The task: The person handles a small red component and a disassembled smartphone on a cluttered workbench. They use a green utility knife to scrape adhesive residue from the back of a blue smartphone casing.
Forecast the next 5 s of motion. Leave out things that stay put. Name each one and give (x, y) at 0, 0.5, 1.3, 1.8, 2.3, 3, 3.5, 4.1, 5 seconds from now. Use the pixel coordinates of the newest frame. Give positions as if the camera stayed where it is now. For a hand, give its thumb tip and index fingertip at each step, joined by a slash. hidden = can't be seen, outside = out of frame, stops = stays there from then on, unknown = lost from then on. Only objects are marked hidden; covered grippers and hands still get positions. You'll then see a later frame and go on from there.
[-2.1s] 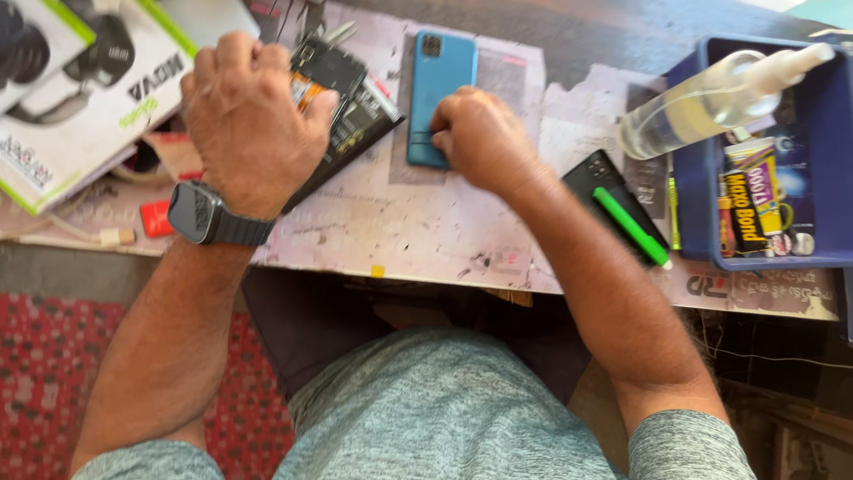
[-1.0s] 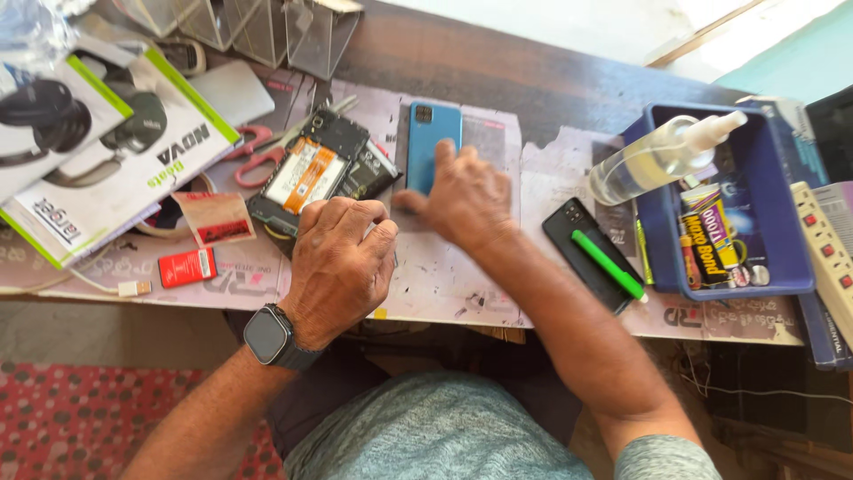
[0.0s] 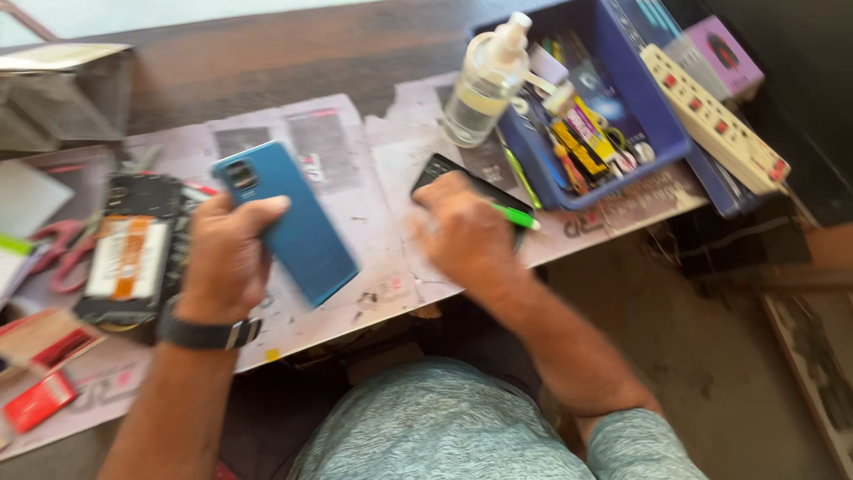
blue phone back casing: (289, 224) (285, 206) (236, 225) (237, 203) (255, 172) (316, 203) (326, 220) (336, 214) (358, 218)
green utility knife: (507, 213) (487, 200) (438, 193) (501, 170) (490, 206) (439, 204) (400, 231) (404, 231) (450, 219)
left hand: (277, 201)/(286, 175) (276, 200)/(319, 165) (215, 206)/(265, 179) (221, 174)/(277, 164) (222, 132)/(279, 142) (308, 171)/(307, 154) (303, 188)/(317, 167) (318, 182)/(337, 180) (326, 192)/(339, 174)
right hand: (406, 224)/(418, 202) (494, 206)/(501, 198) (423, 242)/(443, 186) (492, 192)/(477, 170) (496, 223)/(482, 195) (440, 204)/(424, 205) (406, 237)/(390, 221) (406, 231)/(399, 238) (439, 207)/(426, 175)

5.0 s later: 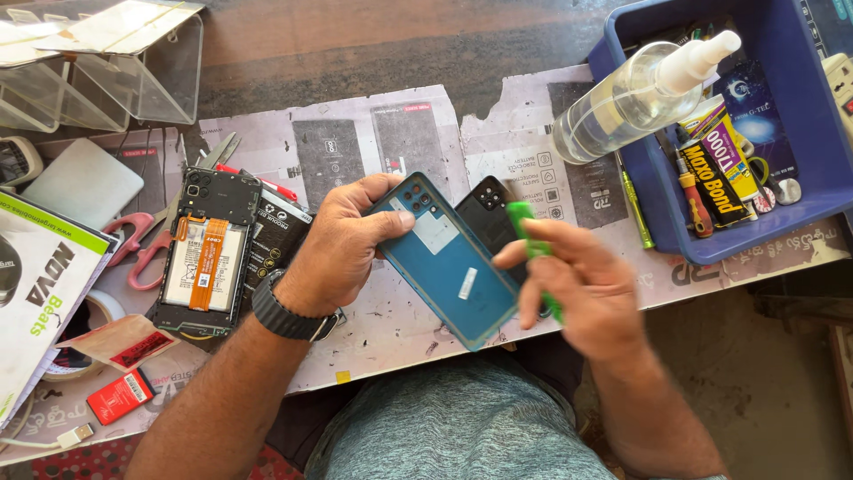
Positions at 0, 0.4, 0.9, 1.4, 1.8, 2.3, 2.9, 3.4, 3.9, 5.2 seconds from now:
blue phone back casing: (444, 260) (411, 275) (428, 277) (444, 295) (449, 291) (446, 279) (445, 275) (446, 277) (470, 275) (408, 279)
green utility knife: (534, 256) (543, 246) (577, 258) (546, 342) (577, 315) (529, 301) (528, 296) (524, 303) (583, 299) (434, 313)
black phone back casing: (498, 227) (513, 242) (513, 217) (523, 218) stops
left hand: (408, 218)/(423, 195) (368, 220)/(392, 194) (384, 229)/(397, 212) (413, 263)/(430, 250) (414, 261)/(433, 246) (424, 254)/(445, 237) (424, 249)/(444, 232) (424, 251)/(444, 231) (436, 247)/(448, 236) (350, 208)/(431, 195)
right hand: (542, 268)/(529, 220) (510, 297)/(555, 211) (547, 253)/(589, 223) (509, 327)/(508, 301) (529, 296)/(530, 277) (492, 285)/(502, 266) (493, 284)/(501, 266) (488, 291)/(497, 270) (535, 310)/(555, 267) (386, 360)/(411, 301)

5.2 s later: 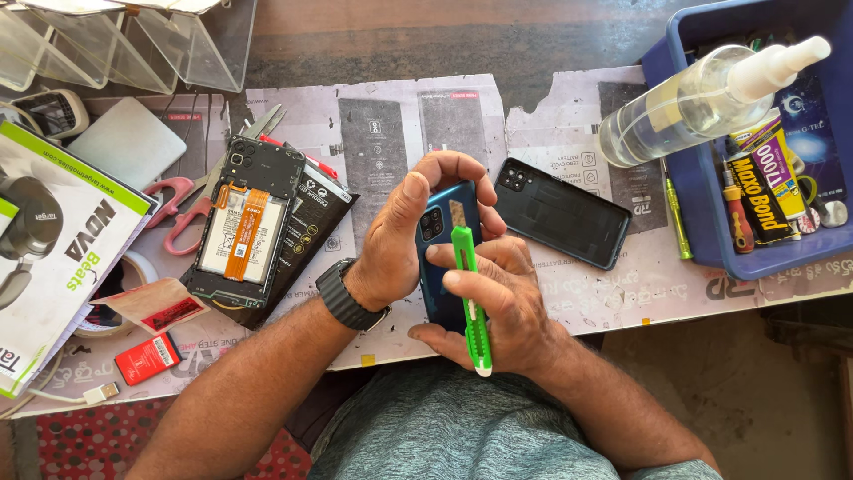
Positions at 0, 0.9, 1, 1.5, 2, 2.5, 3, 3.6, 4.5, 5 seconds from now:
blue phone back casing: (449, 256) (441, 254) (441, 254) (441, 255) (444, 255) (450, 258) (445, 270) (518, 254) (472, 273) (473, 271)
green utility knife: (471, 293) (463, 280) (463, 280) (463, 281) (472, 287) (481, 332) (489, 346) (615, 275) (545, 284) (541, 285)
left hand: (404, 177)/(478, 174) (419, 175)/(474, 188) (420, 175)/(474, 189) (421, 179)/(473, 189) (420, 174)/(473, 184) (409, 171)/(464, 176) (394, 161)/(451, 165) (471, 199)/(482, 211) (446, 218)/(457, 219) (446, 218)/(461, 221)
right hand: (414, 336)/(453, 277) (415, 309)/(447, 255) (415, 309)/(447, 255) (416, 306)/(447, 256) (415, 309)/(456, 259) (431, 319)/(468, 307) (425, 354)/(479, 316) (599, 304)/(599, 231) (526, 276)/(539, 264) (519, 276)/(534, 262)

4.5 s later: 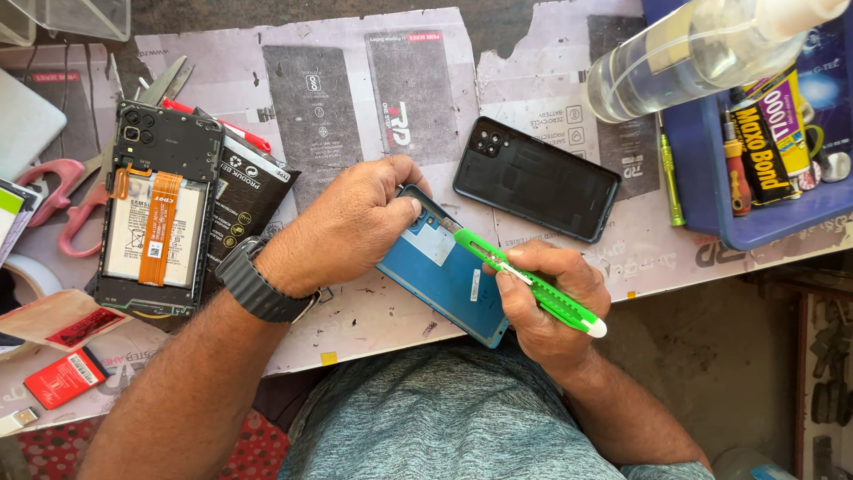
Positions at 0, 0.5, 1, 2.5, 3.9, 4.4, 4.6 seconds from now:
blue phone back casing: (443, 268) (444, 265) (443, 265) (451, 265) (458, 259) (454, 266) (455, 269)
green utility knife: (525, 279) (520, 281) (521, 284) (510, 259) (488, 261) (493, 281) (492, 283)
left hand: (410, 207)/(423, 204) (410, 207)/(428, 206) (409, 212)/(430, 208) (408, 213)/(430, 208) (435, 200)/(441, 198) (440, 191)/(440, 202) (439, 194)/(440, 202)
right hand: (504, 269)/(518, 256) (496, 270)/(513, 255) (493, 277)/(510, 259) (532, 287)/(504, 264) (506, 283)/(488, 297) (504, 282)/(477, 295) (501, 283)/(479, 300)

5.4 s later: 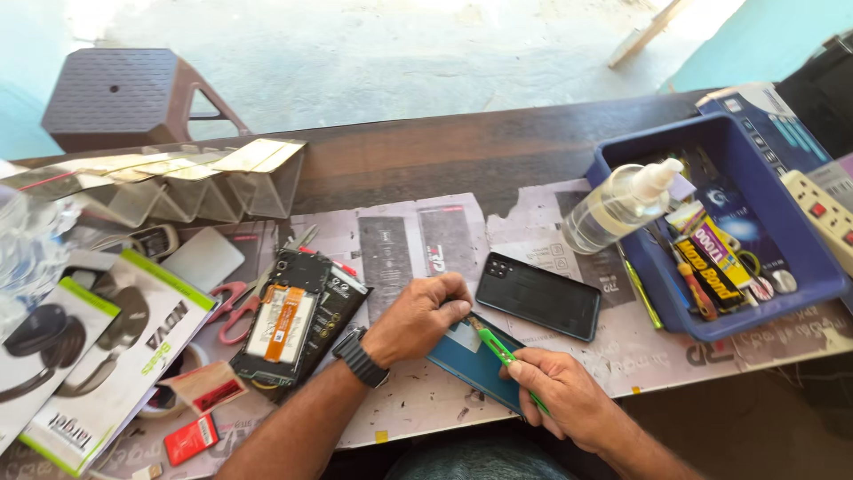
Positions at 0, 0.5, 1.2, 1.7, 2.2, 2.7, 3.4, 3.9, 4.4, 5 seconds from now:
green utility knife: (509, 363) (517, 374) (521, 375) (524, 373) (516, 374) (516, 378) (511, 377) (507, 370) (513, 385) (515, 385)
right hand: (517, 365)/(504, 382) (519, 369)/(509, 389) (527, 368)/(512, 391) (528, 365)/(513, 390) (522, 370)/(506, 390) (522, 373)/(508, 394) (518, 377)/(506, 396) stops

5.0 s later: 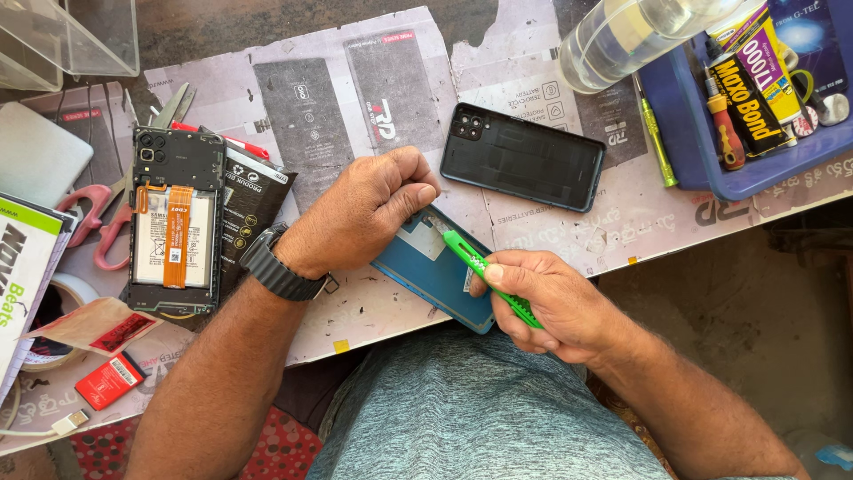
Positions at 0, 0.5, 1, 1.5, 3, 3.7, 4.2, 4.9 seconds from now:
blue phone back casing: (433, 265) (434, 264) (436, 265) (438, 266) (446, 259) (439, 247) (425, 256) (429, 254)
green utility knife: (489, 276) (490, 273) (489, 276) (495, 275) (558, 260) (623, 176) (613, 207) (613, 207)
left hand: (434, 191)/(432, 193) (433, 188)/(429, 192) (436, 189)/(431, 191) (438, 191)/(433, 191) (434, 185)/(429, 190) (402, 166)/(414, 174) (399, 184)/(418, 185) (403, 187)/(418, 186)
right hand: (497, 264)/(478, 295) (496, 264)/(477, 291) (498, 269)/(477, 293) (503, 264)/(483, 294) (566, 265)/(545, 271) (612, 202)/(637, 191) (441, 228)/(439, 204) (434, 220)/(422, 204)

